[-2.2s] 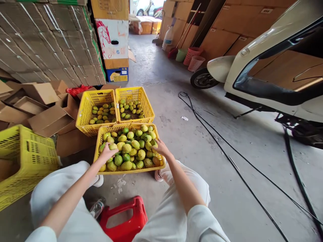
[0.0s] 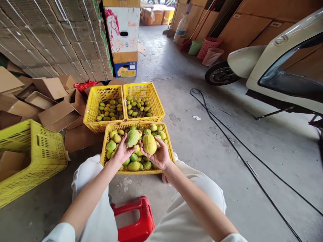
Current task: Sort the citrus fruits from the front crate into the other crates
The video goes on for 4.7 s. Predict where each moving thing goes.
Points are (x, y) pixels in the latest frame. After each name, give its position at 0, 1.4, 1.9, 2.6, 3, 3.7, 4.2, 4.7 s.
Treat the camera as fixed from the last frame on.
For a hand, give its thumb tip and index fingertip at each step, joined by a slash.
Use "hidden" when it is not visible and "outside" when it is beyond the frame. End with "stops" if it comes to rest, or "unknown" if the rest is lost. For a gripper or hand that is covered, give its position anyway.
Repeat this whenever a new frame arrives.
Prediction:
green-yellow ridged citrus fruit: (133, 138) (133, 139) (129, 143) (131, 147) (125, 144) (122, 137) (125, 136) (121, 137)
elongated yellow citrus fruit: (149, 143) (155, 140) (157, 140) (160, 139) (160, 140) (168, 138) (167, 130) (166, 129)
left hand: (130, 132)/(134, 129) (132, 135)/(130, 133) (130, 134)/(130, 134) (132, 135)/(132, 138) (125, 132)/(125, 135) (121, 129)/(124, 126) (124, 126)/(128, 130) (121, 128)/(123, 129)
right hand: (151, 136)/(144, 134) (160, 133)/(156, 133) (160, 130)/(157, 132) (162, 128)/(158, 130) (162, 128)/(160, 131) (170, 130)/(170, 130) (168, 124)/(168, 125) (166, 122)/(164, 123)

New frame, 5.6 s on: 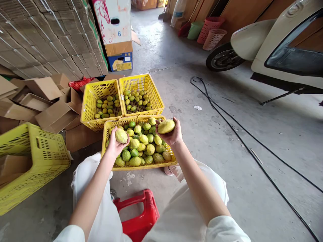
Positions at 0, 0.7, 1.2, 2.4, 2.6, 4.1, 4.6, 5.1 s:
elongated yellow citrus fruit: (166, 126) (164, 124) (159, 121) (164, 125) (162, 127) (151, 136) (147, 130) (149, 136)
left hand: (117, 125)/(122, 129) (125, 126)/(127, 128) (126, 132)/(122, 120) (119, 126)/(117, 125) (115, 127)/(118, 126) (118, 128)/(122, 128) unknown
right hand: (171, 115)/(164, 118) (163, 117)/(163, 120) (159, 126)/(162, 110) (167, 115)/(157, 118) (163, 119)/(157, 120) (148, 127)/(149, 129) (143, 126)/(148, 127) (144, 128)/(149, 128)

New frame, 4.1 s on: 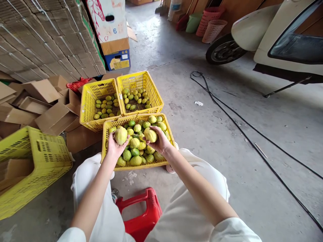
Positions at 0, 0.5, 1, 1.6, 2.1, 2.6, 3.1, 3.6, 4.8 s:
elongated yellow citrus fruit: (150, 135) (146, 129) (148, 135) (146, 129) (152, 132) (146, 132) (142, 130) (146, 130) (143, 136)
right hand: (147, 126)/(148, 128) (142, 125)/(147, 126) (143, 127)/(148, 127) (145, 124)/(145, 123) (150, 119)/(153, 125) (146, 123)/(145, 123) (140, 129)/(140, 126) (143, 118)/(143, 129) (143, 129)/(142, 126)

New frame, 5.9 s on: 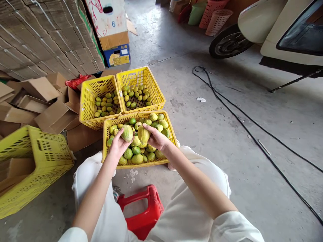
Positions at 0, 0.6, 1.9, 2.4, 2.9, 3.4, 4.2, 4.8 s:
green-yellow ridged citrus fruit: (127, 133) (124, 132) (124, 140) (117, 139) (127, 142) (131, 109) hidden hidden
elongated yellow citrus fruit: (143, 134) (142, 129) (144, 135) (117, 114) hidden hidden hidden hidden
left hand: (124, 128)/(124, 126) (119, 128)/(121, 124) (123, 133)/(122, 133) (114, 132)/(114, 134) (124, 136)/(124, 136) (125, 106)/(129, 105) unknown
right hand: (140, 124)/(139, 124) (145, 125)/(139, 121) (144, 131)/(145, 129) (124, 109)/(120, 110) (163, 100)/(150, 100) (203, 109)/(187, 103) (203, 106)/(188, 101) (206, 108)/(193, 102)

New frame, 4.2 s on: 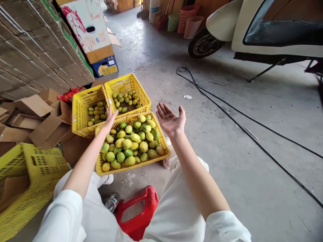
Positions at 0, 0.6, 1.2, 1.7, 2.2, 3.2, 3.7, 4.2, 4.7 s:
large bright yellow citrus fruit: (110, 138) (110, 138) (99, 148) (94, 154) (103, 153) (106, 150) (109, 149) (113, 144) (112, 138)
oval yellow citrus fruit: hidden hidden hidden hidden hidden hidden (137, 148) (139, 139) (137, 133)
right hand: (178, 105)/(165, 102) (181, 106)/(170, 103) (148, 136)/(146, 137) (133, 160)/(134, 155) (142, 155)/(137, 152) (139, 157)/(134, 149) (138, 145)/(142, 140) (135, 131)/(134, 133) (135, 127)/(131, 129)

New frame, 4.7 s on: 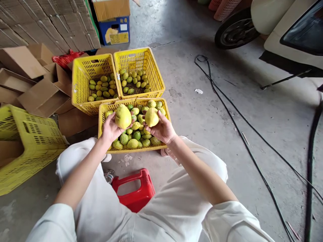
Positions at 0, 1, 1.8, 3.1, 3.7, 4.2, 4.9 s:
large bright yellow citrus fruit: (123, 117) (121, 117) (126, 117) (125, 119) (127, 119) (125, 121) (127, 124)
oval yellow citrus fruit: (152, 117) (151, 117) (151, 113) (144, 114) (144, 117) (139, 119) (142, 118)
left hand: (116, 110)/(124, 107) (117, 108)/(125, 108) (123, 108)/(125, 107) (126, 116)/(128, 113) (126, 114)/(128, 108) (128, 118)/(129, 106) (128, 117)/(130, 111)
right hand: (152, 110)/(146, 112) (147, 111)/(147, 112) (154, 106)/(149, 105) (147, 109)/(143, 103) (146, 112)/(142, 106) (139, 117)/(137, 108) (141, 113)/(138, 107)

